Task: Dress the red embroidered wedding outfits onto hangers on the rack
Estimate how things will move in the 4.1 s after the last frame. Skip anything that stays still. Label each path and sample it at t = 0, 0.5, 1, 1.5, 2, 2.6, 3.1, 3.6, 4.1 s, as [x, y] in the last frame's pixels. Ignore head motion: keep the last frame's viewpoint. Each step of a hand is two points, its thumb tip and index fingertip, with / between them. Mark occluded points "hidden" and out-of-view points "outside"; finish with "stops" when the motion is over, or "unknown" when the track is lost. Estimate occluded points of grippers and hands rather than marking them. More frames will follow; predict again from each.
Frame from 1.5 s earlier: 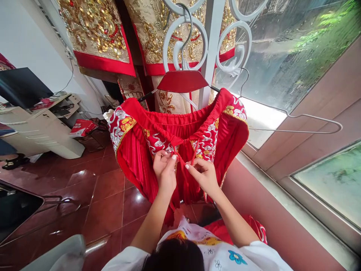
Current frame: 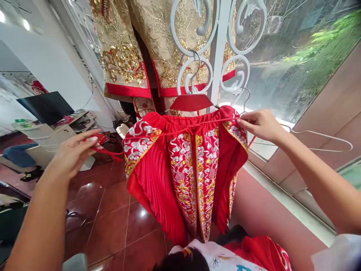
left hand: [103, 133]/[102, 134] [167, 141]/[159, 145] [181, 135]/[187, 136] [184, 138]/[185, 135] [160, 132]/[164, 132] [200, 123]/[198, 124] [194, 128]/[196, 128] [191, 128]/[192, 124] [188, 136]/[186, 133]
right hand: [236, 121]/[246, 129] [214, 133]/[219, 126] [197, 131]/[206, 137] [202, 129]/[214, 136] [216, 144]/[222, 144] [202, 122]/[201, 128] [203, 124]/[204, 128] [211, 122]/[212, 122] [211, 139]/[220, 142]

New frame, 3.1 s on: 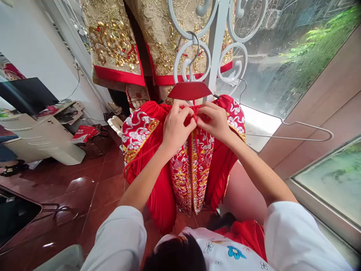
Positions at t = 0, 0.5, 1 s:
left hand: [190, 118]/[192, 119] [187, 118]/[187, 113] [184, 126]/[182, 123]
right hand: [199, 115]/[199, 119] [207, 112]/[208, 112] [206, 129]/[215, 132]

